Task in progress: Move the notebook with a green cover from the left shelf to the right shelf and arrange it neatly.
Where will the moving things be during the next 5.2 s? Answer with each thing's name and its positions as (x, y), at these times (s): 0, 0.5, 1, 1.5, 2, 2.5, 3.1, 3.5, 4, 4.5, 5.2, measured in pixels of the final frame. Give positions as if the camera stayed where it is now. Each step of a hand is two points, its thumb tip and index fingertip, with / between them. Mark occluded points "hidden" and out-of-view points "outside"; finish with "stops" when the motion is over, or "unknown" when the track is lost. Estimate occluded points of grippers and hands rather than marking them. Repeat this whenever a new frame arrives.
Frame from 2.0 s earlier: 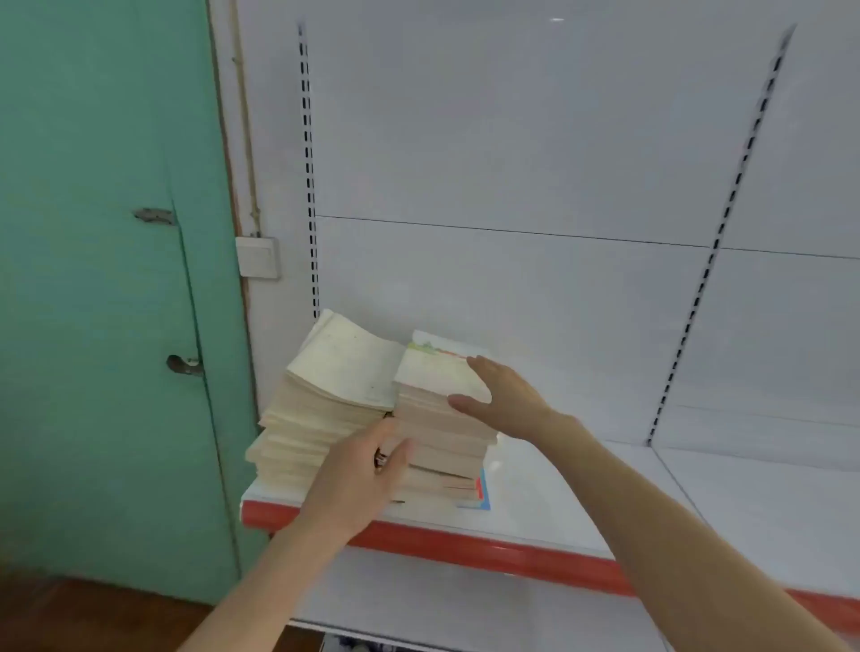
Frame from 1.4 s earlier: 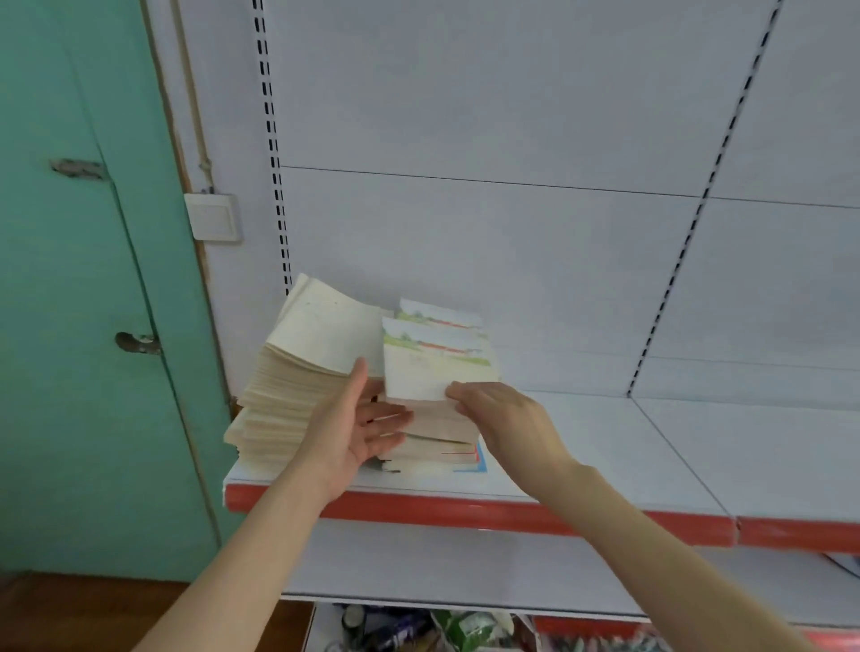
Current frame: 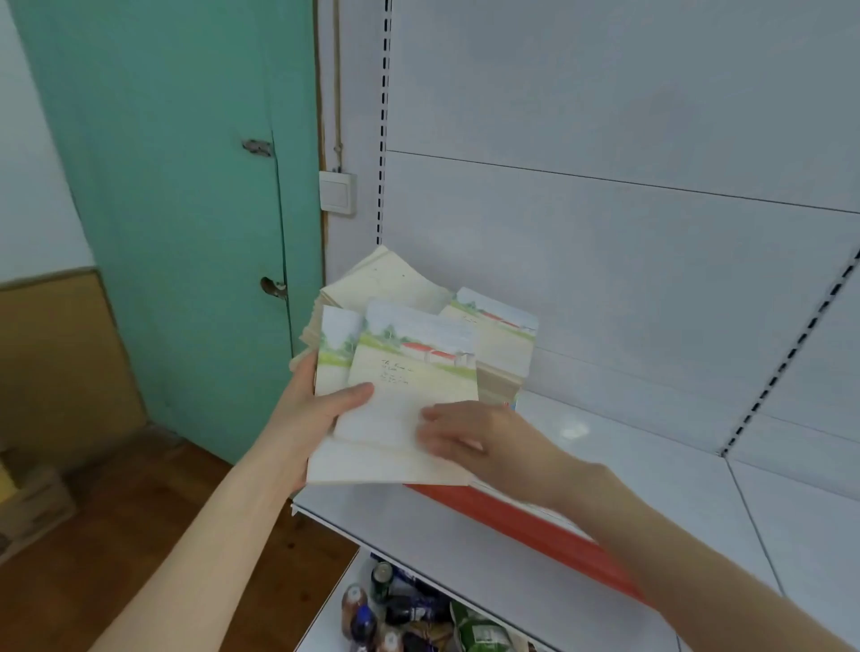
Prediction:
bunch of cream notebooks with red-roof covers: (400, 390) (347, 397) (350, 388) (397, 382) (674, 462) outside hidden hidden hidden hidden outside
left hand: (372, 384)/(356, 348) (297, 389)/(292, 345) (303, 372)/(295, 335) (340, 400)/(317, 338) (627, 457)/(618, 386) outside unknown
right hand: (426, 432)/(410, 432) (472, 353)/(474, 356) (487, 326)/(477, 321) (440, 387)/(457, 362) (754, 478)/(754, 456) unknown

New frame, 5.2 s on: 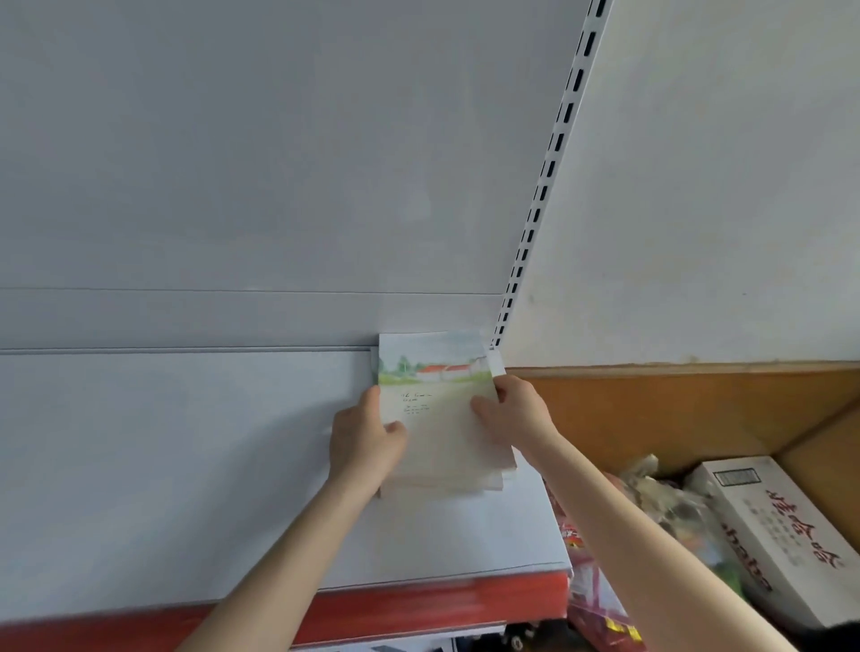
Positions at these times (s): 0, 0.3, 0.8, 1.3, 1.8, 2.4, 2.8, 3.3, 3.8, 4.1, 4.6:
bunch of cream notebooks with red-roof covers: (441, 410) (418, 408) stops
left hand: (387, 422)/(382, 396) (361, 433)/(348, 418) outside unknown
right hand: (480, 401)/(483, 404) (437, 360)/(451, 330) outside outside unknown

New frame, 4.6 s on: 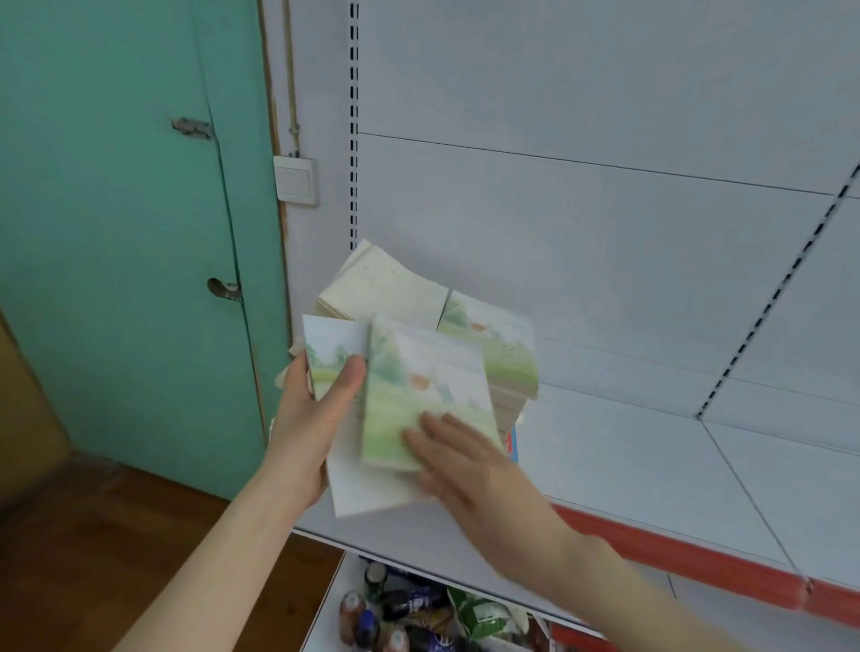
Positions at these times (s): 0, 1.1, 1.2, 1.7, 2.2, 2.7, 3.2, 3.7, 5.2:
cream notebook with red-roof cover: (343, 403) (302, 373) (300, 373) (414, 360) (806, 406) outside outside outside outside
pair of green meadow notebooks: (427, 397) (396, 419) (384, 415) (504, 427) outside outside outside outside outside
left hand: (365, 358)/(347, 338) (347, 379)/(316, 342) (354, 390)/(318, 350) (463, 410)/(430, 336) outside outside outside outside outside
right hand: (416, 461)/(399, 433) (428, 436)/(416, 389) (387, 507)/(374, 436) (560, 419)/(546, 420) outside outside outside outside outside

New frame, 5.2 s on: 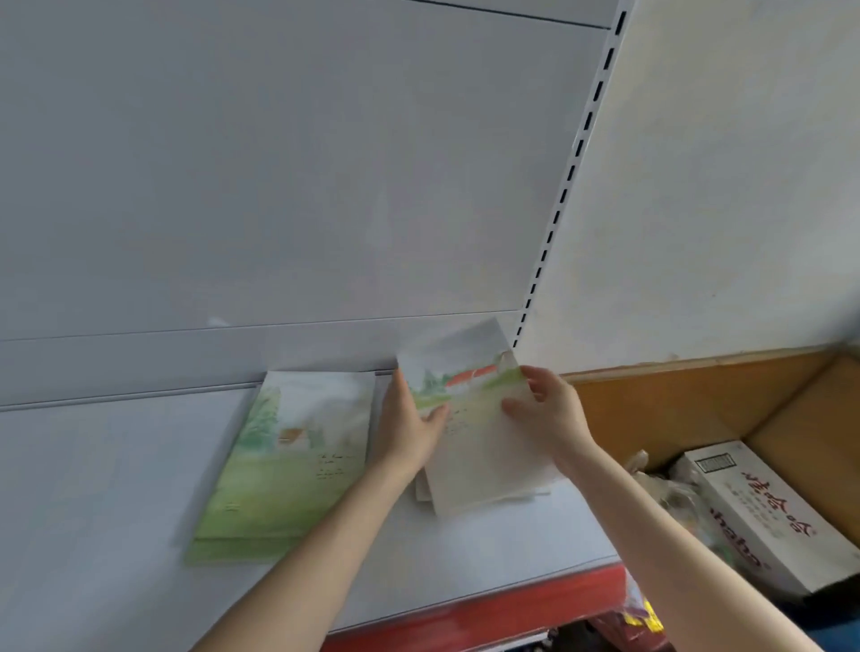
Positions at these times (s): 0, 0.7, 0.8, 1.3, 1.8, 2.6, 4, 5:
cream notebook with red-roof cover: (473, 419) (476, 419) (457, 412) stops
left hand: (447, 402)/(416, 368) (439, 398)/(421, 373) (424, 404)/(414, 380) outside unknown
right hand: (507, 400)/(516, 369) (504, 399)/(510, 380) (478, 375)/(484, 353) outside unknown

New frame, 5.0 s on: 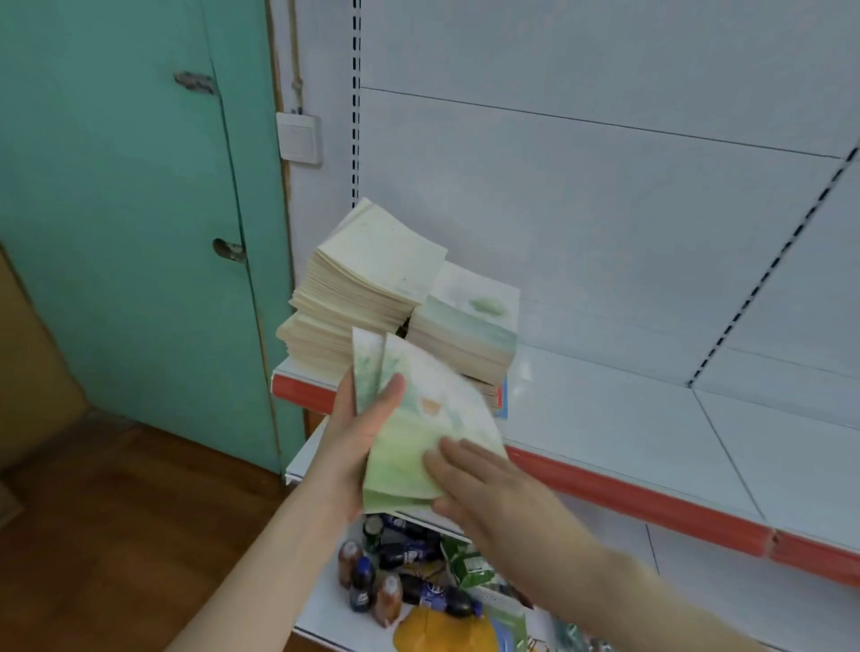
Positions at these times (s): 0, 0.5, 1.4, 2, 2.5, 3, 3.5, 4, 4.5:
pair of green meadow notebooks: (423, 428) (390, 432) (322, 399) (366, 419) (609, 424) outside outside outside outside
pair of teal and white tree notebooks: (470, 302) (473, 300) (403, 437) (448, 457) (764, 506) outside outside outside outside
left hand: (406, 380)/(393, 353) (357, 407)/(335, 351) (362, 421)/(335, 368) (401, 436)/(385, 392) (715, 504)/(674, 432) outside outside outside outside
right hand: (435, 469)/(424, 473) (454, 327)/(459, 322) (462, 331)/(470, 318) (468, 523)/(458, 501) (804, 508)/(779, 506) outside outside outside outside

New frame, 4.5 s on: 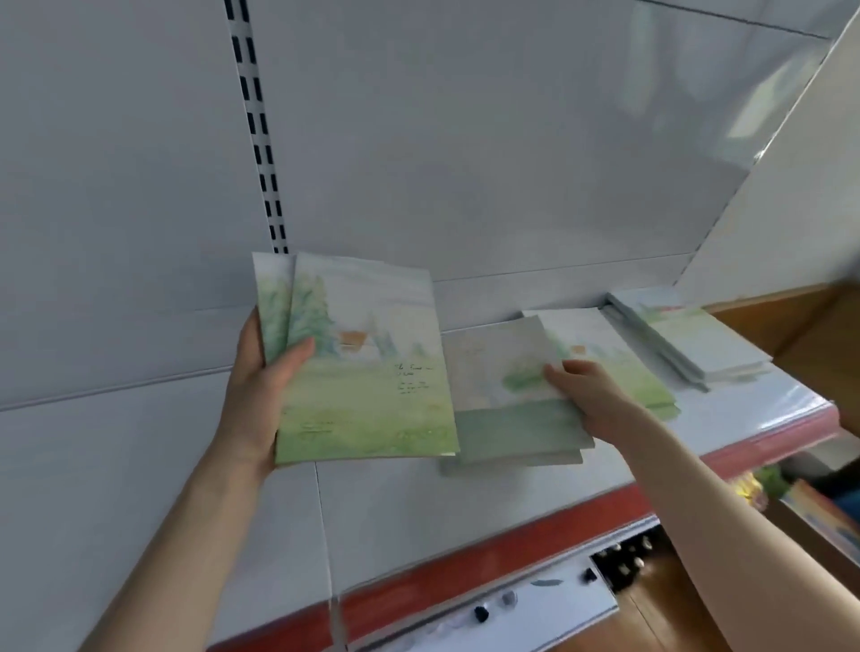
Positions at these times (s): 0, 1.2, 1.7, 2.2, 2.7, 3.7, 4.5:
pair of green meadow notebooks: (363, 360) (603, 332) (608, 365) (607, 358) (606, 356) hidden hidden
pair of teal and white tree notebooks: (511, 390) (461, 389) (461, 389) (461, 389) (461, 389) hidden hidden
left hand: (311, 337)/(295, 289) (576, 316)/(563, 288) (575, 343)/(538, 323) (575, 339)/(554, 328) (585, 338)/(567, 322) unknown
right hand: (542, 370)/(532, 378) (630, 313)/(616, 306) (640, 349)/(630, 346) (635, 334)/(618, 332) (622, 318)/(612, 307) outside unknown

